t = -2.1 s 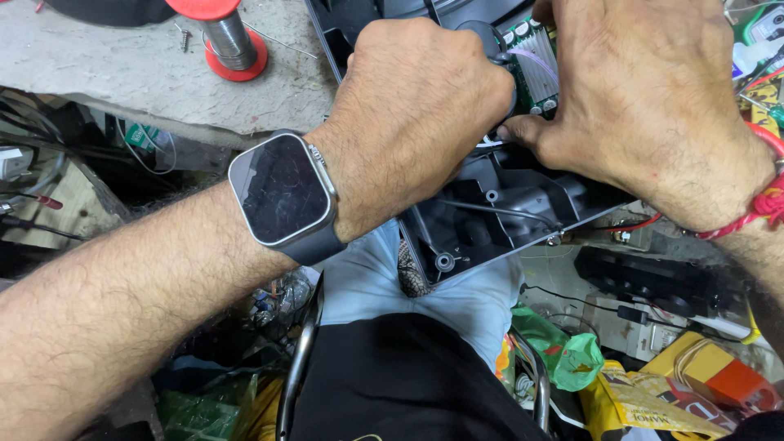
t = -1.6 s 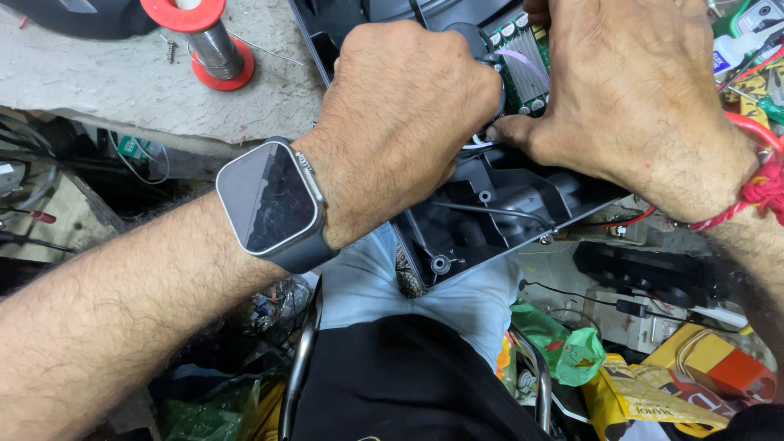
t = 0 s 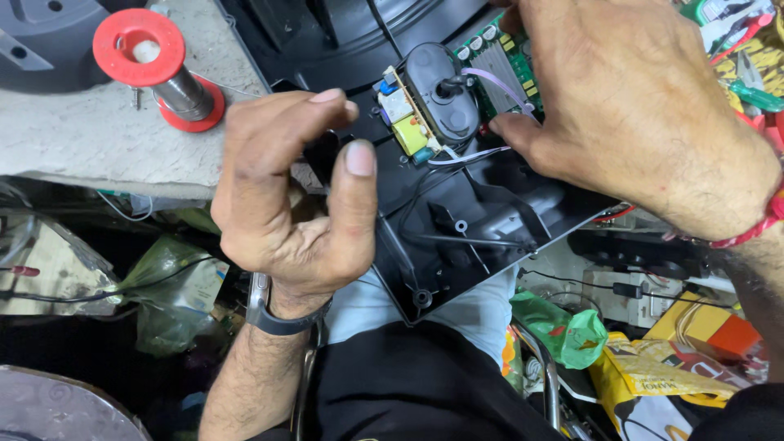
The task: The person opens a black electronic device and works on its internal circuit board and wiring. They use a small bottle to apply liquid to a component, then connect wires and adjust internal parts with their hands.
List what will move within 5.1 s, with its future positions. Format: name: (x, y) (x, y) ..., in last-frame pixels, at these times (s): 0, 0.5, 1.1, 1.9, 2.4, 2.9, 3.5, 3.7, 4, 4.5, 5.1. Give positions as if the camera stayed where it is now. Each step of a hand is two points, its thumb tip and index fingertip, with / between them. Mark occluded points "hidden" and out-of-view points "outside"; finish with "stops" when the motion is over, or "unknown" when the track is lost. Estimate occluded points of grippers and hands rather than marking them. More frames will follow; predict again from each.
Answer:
black plastic device housing with circuit boards: (447, 123) (452, 113) (439, 113) (439, 118) (444, 121) (461, 136) (484, 172) (482, 171) (480, 167) (483, 172) (500, 179)
left hand: (359, 136)/(328, 104) (327, 164)/(260, 101) (334, 176)/(251, 79) (342, 167)/(247, 77) (348, 173)/(246, 95) (362, 190)/(228, 96) (390, 232)/(228, 158) (393, 228)/(231, 160) (400, 226)/(235, 162) (407, 222)/(247, 158) (425, 232)/(262, 162)

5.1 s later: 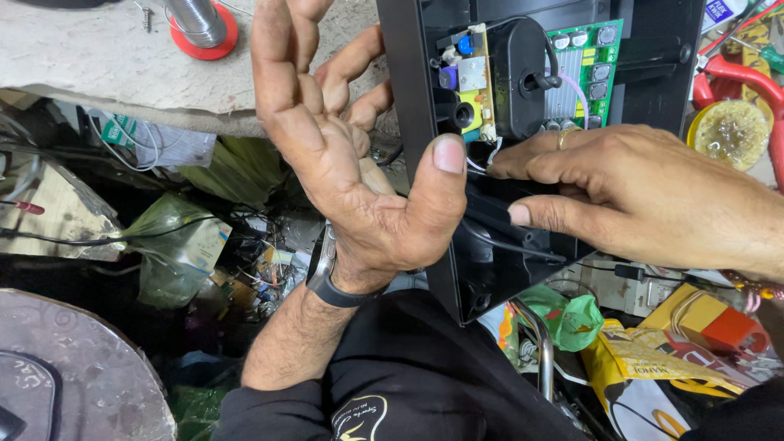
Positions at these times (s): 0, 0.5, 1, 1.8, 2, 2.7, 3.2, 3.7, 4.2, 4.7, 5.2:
black plastic device housing with circuit boards: (527, 108) (530, 110) (531, 109) (543, 107) (542, 114) (538, 118) (534, 119) (534, 115) (549, 126) (496, 106) (479, 116)
left hand: (447, 155)/(283, 65) (448, 157)/(284, 65) (450, 154)/(285, 56) (452, 144)/(286, 52) (452, 147)/(287, 59) (452, 151)/(284, 71) (452, 151)/(283, 73) (432, 136)/(267, 66) (432, 124)/(260, 53) outside unknown
right hand: (516, 216)/(499, 168) (518, 219)/(502, 170) (515, 222)/(498, 170) (529, 194)/(519, 175) (521, 217)/(523, 182) (553, 207)/(537, 181) (532, 215)/(515, 179) (508, 233)/(519, 173) (659, 137)/(683, 82) (692, 68)/(668, 93) (621, 144)/(611, 127)

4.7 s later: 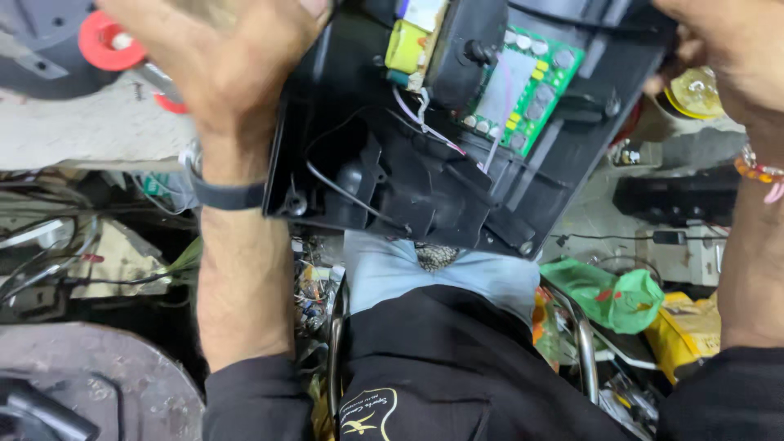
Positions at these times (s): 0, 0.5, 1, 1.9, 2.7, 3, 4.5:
black plastic device housing with circuit boards: (459, 92) (449, 104) (464, 110) (477, 270) (506, 287) stops
right hand: (671, 4)/(654, 36) (593, 102)/(586, 86) (589, 160)/(627, 97) (578, 366)/(573, 324) (587, 284)/(569, 270) (597, 295)/(581, 273) (527, 267)/(535, 267)

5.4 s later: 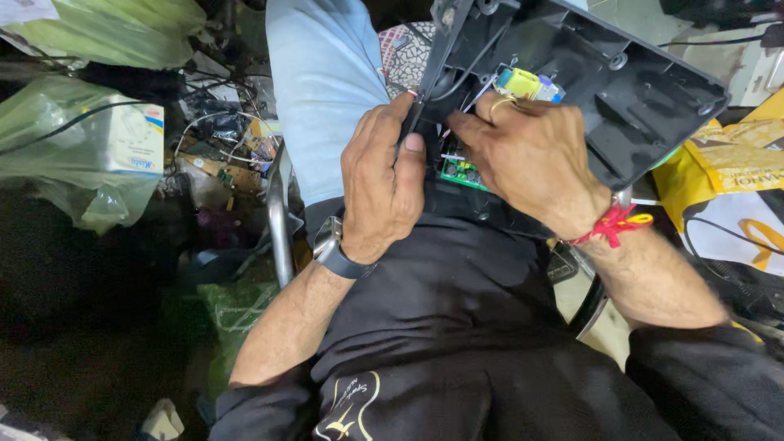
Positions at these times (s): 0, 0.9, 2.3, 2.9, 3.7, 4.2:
black plastic device housing with circuit boards: (545, 110) (559, 106) (551, 116) (555, 115) (550, 115) (551, 128)
thin black cable with white connector: (453, 86) (453, 86) (453, 86) (453, 86) (453, 86) (439, 133)
left hand: (412, 138)/(409, 93) (423, 139)/(410, 101) (425, 146)/(410, 101) (420, 143)/(406, 104) (405, 133)/(394, 86) (423, 148)/(400, 85)
right hand: (472, 147)/(455, 122) (473, 134)/(460, 107) (467, 173)/(450, 123) (452, 153)/(457, 127) (498, 133)/(506, 72) (529, 81)/(525, 65)

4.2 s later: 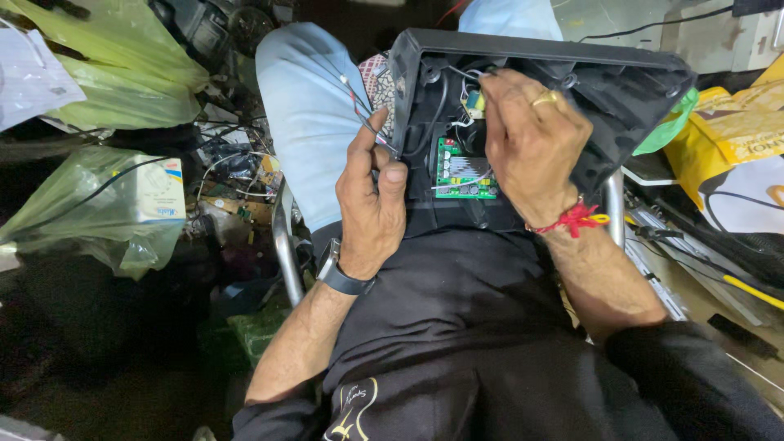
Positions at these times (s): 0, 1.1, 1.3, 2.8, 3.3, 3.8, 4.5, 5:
black plastic device housing with circuit boards: (521, 129) (506, 130) (508, 130) (514, 126) (507, 126) (505, 127) (518, 121) (529, 121)
thin black cable with white connector: (402, 152) (323, 136) (319, 137) (430, 108) (408, 106) (425, 114) (435, 122) (391, 90)
left hand: (404, 164)/(378, 110) (259, 133)/(273, 132) (232, 128)/(248, 129) (422, 131)/(417, 123) (391, 126)/(350, 79) (386, 138)/(367, 80) (405, 149)/(385, 96) (419, 163)/(405, 117)
right hand: (495, 89)/(486, 76) (473, 95)/(468, 86) (474, 94)/(468, 87) (461, 92)/(454, 85) (440, 108)/(435, 96) (467, 123)/(472, 86) (510, 114)/(499, 101) (517, 132)/(516, 114)

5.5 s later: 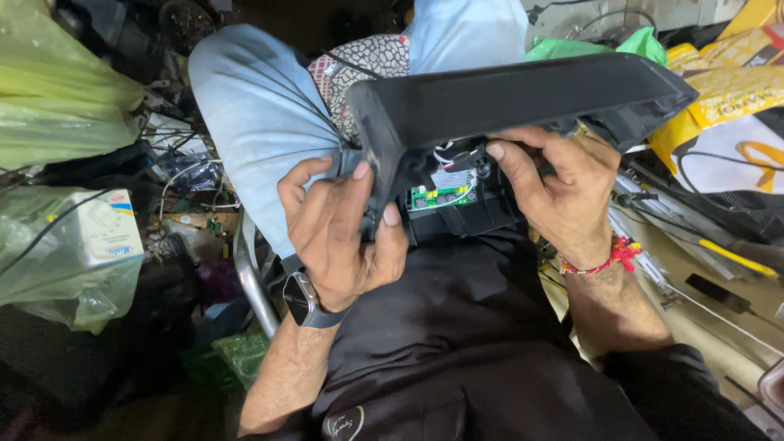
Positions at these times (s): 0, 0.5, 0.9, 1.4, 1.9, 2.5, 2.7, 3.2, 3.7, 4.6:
black plastic device housing with circuit boards: (502, 135) (505, 133) (506, 133) (508, 133) (517, 150) (514, 150) (516, 156) (517, 155) (518, 154) (514, 146)
left hand: (384, 203)/(361, 168) (378, 200)/(358, 165) (379, 199)/(357, 167) (380, 203)/(360, 173) (387, 222)/(371, 200) (388, 225)/(374, 201) (395, 233)/(380, 211) (409, 234)/(382, 208) (400, 229)/(377, 209) (430, 245)/(378, 205)
right hand: (501, 148)/(508, 132) (499, 157)/(502, 140) (491, 150)/(497, 130) (491, 161)/(496, 140) (515, 184)/(499, 186) (512, 178)/(514, 160) (515, 185)/(513, 178) (516, 176)/(508, 155) (528, 169)/(514, 150) (512, 167)/(499, 141)

